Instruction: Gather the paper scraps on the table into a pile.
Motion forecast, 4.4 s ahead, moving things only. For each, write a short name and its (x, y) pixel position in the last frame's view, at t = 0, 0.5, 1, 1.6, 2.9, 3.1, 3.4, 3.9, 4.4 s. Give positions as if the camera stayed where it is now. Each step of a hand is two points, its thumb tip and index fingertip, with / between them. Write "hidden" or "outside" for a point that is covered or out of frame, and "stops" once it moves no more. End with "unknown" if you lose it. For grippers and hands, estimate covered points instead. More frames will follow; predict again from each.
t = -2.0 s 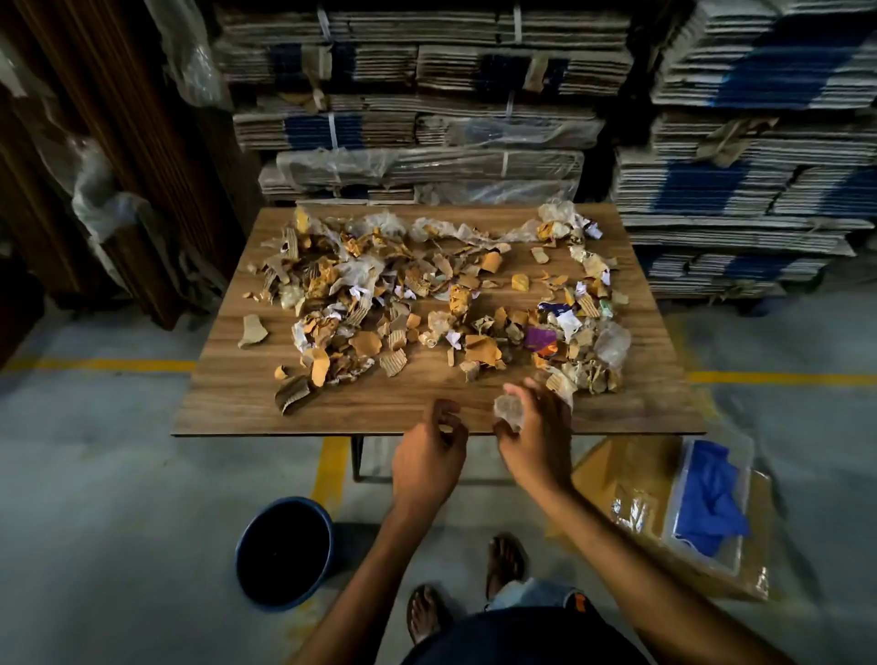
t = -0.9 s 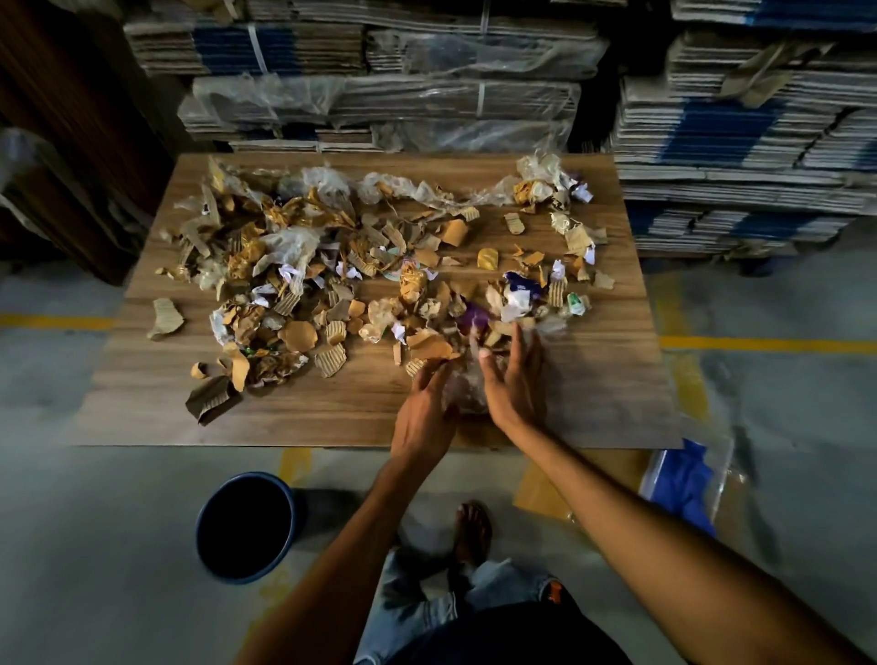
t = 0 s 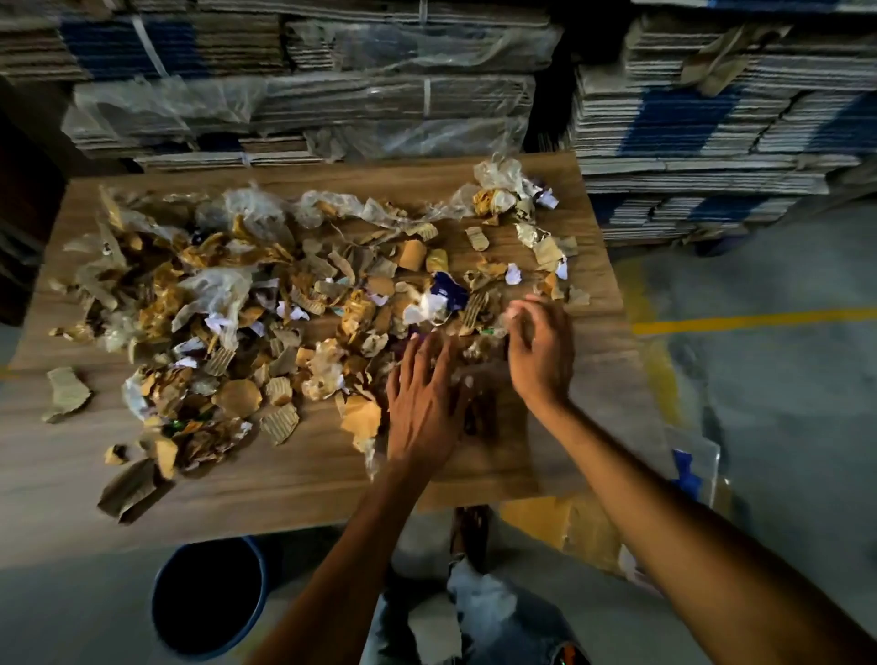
paper, cardboard and plastic scraps: (315, 315) (321, 314) (317, 303) (309, 310) (243, 316) (217, 298) (197, 292) (207, 305) (197, 327)
left hand: (466, 377)/(446, 333) (502, 316)/(489, 277) (472, 321)/(449, 285) (419, 293)/(401, 274) (285, 327)/(298, 313) (200, 290)/(211, 294) (176, 276)/(178, 268) (202, 300)/(196, 294) (354, 387)/(348, 370)
right hand: (514, 311)/(516, 302) (530, 263)/(531, 257) (525, 197)/(530, 196) (473, 241)/(474, 200) (320, 304)/(319, 309) (246, 276)/(255, 283) (210, 265)/(235, 237) (229, 290)/(248, 262) (414, 367)/(417, 350)

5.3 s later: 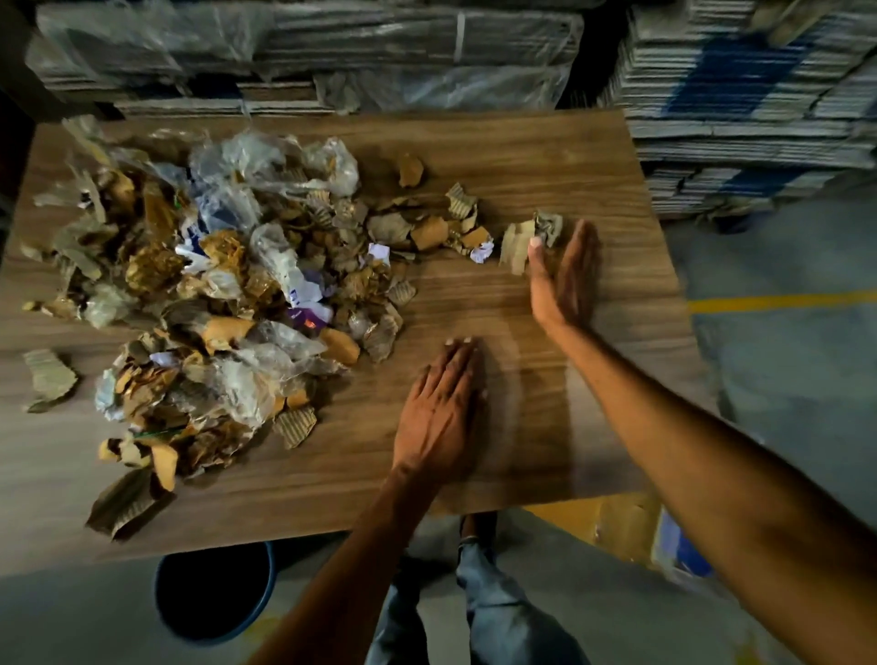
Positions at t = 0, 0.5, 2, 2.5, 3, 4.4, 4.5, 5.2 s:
paper, cardboard and plastic scraps: (226, 295) (255, 279) (208, 278) (203, 281) (230, 274) (255, 294) (253, 292) (245, 298)
left hand: (480, 382)/(470, 340) (466, 325)/(452, 296) (130, 372)/(91, 359) outside/(6, 314) (33, 209)/(49, 214) unknown
right hand: (533, 237)/(578, 225) (473, 223)/(494, 199) (191, 349)/(209, 277) (88, 298)/(102, 263) (123, 236)/(117, 203) (194, 319)/(210, 226) (193, 314)/(221, 230) (253, 232)/(242, 209)

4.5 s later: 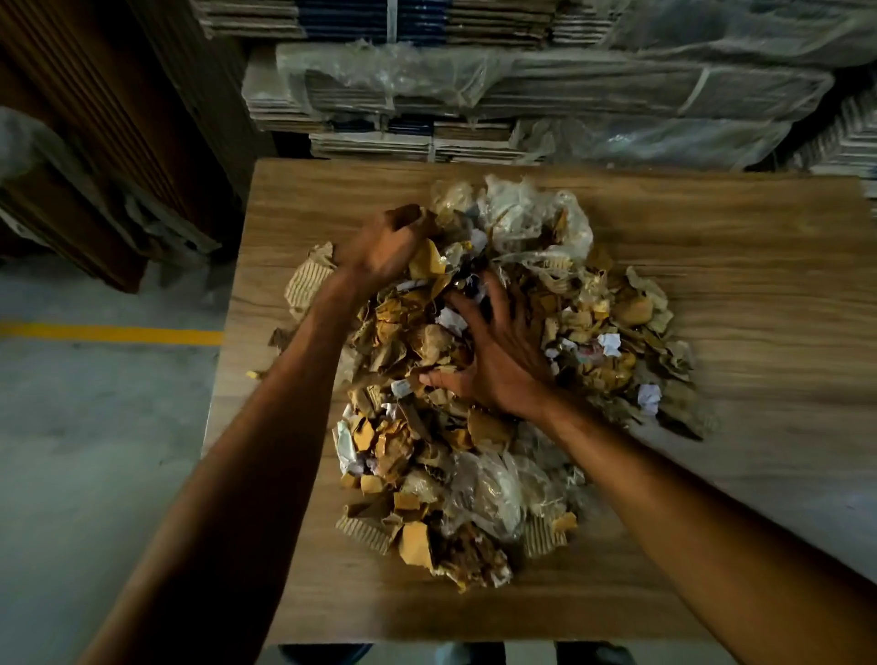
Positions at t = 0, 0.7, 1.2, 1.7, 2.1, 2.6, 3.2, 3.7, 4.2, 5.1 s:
paper, cardboard and plastic scraps: (486, 363) (497, 378) (496, 383) (490, 381) (493, 394) (502, 381) (497, 372) (488, 363) (506, 366) (516, 369)
left hand: (439, 214)/(444, 230) (448, 344)/(426, 295) (447, 389)/(452, 349) (436, 387)/(401, 335) (502, 585)/(398, 511) (457, 454)/(374, 423) (421, 414)/(347, 395) (308, 292)/(268, 277) (407, 306)/(404, 308) (447, 343)/(427, 338)
right hand: (424, 381)/(451, 291) (517, 310)/(505, 284) (496, 356)/(449, 282) (505, 342)/(462, 291) (474, 361)/(454, 295) (481, 381)/(470, 308) (468, 366)/(482, 321) (432, 422)/(446, 306) (451, 461)/(454, 316) (442, 381)/(429, 310)

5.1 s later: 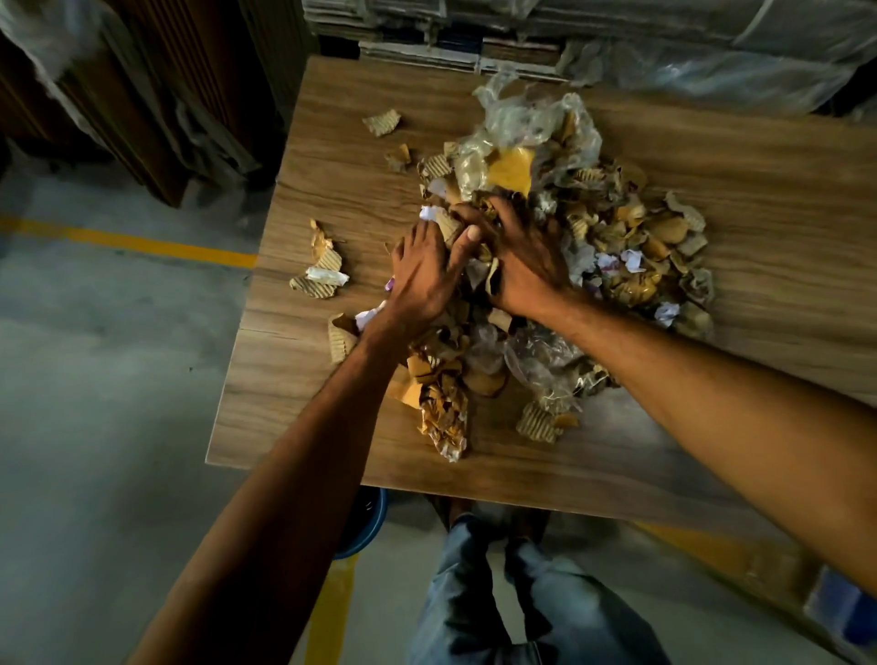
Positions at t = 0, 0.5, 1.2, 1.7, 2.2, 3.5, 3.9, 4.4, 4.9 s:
paper, cardboard and plastic scraps: (534, 267) (527, 263) (542, 254) (539, 254) (540, 253) (546, 243) (565, 245) (578, 266) (572, 270)
left hand: (474, 228)/(454, 237) (450, 266)/(431, 228) (455, 251)/(426, 237) (463, 268)/(444, 246) (463, 240)/(460, 233) (443, 201)/(454, 218) (518, 177)/(498, 176) (532, 234)/(505, 229) (377, 224)/(338, 226)
right hand: (464, 275)/(459, 203) (481, 264)/(462, 210) (463, 256)/(463, 213) (486, 273)/(457, 249) (484, 218)/(481, 195) (479, 182)/(478, 174) (566, 164)/(590, 133) (590, 219)/(597, 205) (615, 214)/(615, 203)

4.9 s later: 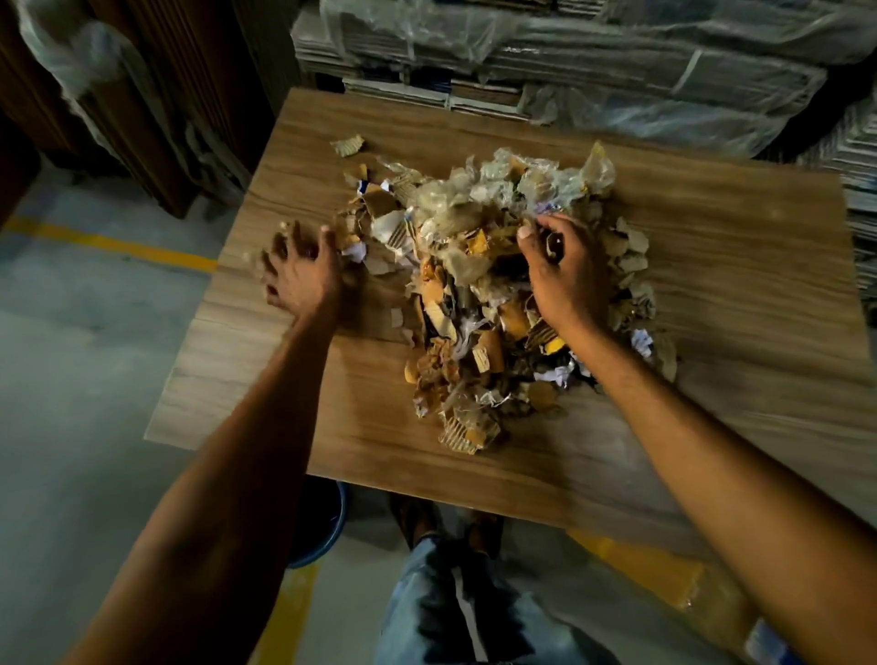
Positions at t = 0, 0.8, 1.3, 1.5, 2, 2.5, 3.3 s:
paper, cardboard and plastic scraps: (500, 281) (505, 276) (499, 257) (495, 255) (489, 261) (505, 232) (497, 251)
left hand: (327, 230)/(297, 232) (470, 315)/(442, 280) (498, 256)/(477, 232) (503, 269)/(492, 247) (505, 259)/(505, 262) (493, 232)/(493, 241) (457, 251)/(469, 253)
right hand: (526, 228)/(535, 221) (660, 315)/(661, 318) (542, 248)/(562, 238) (517, 246)/(525, 246) (510, 268)/(506, 264) (543, 213)/(521, 219) (471, 229)/(483, 222)

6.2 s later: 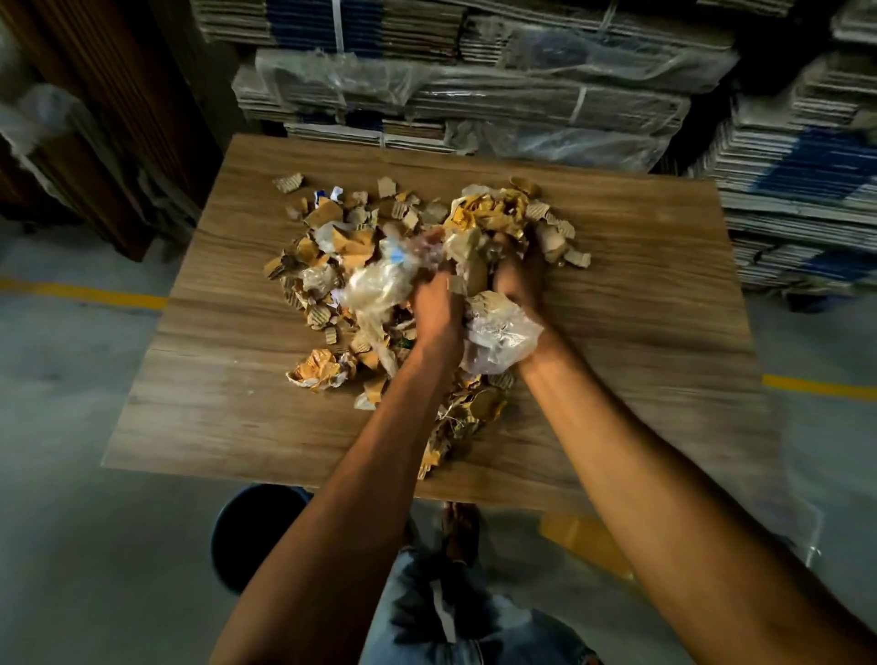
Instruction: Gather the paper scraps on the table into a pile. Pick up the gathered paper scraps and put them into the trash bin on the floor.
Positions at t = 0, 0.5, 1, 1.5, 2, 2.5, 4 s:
paper, cardboard and plastic scraps: hidden hidden (440, 298) (459, 288) (447, 279) (433, 264) hidden

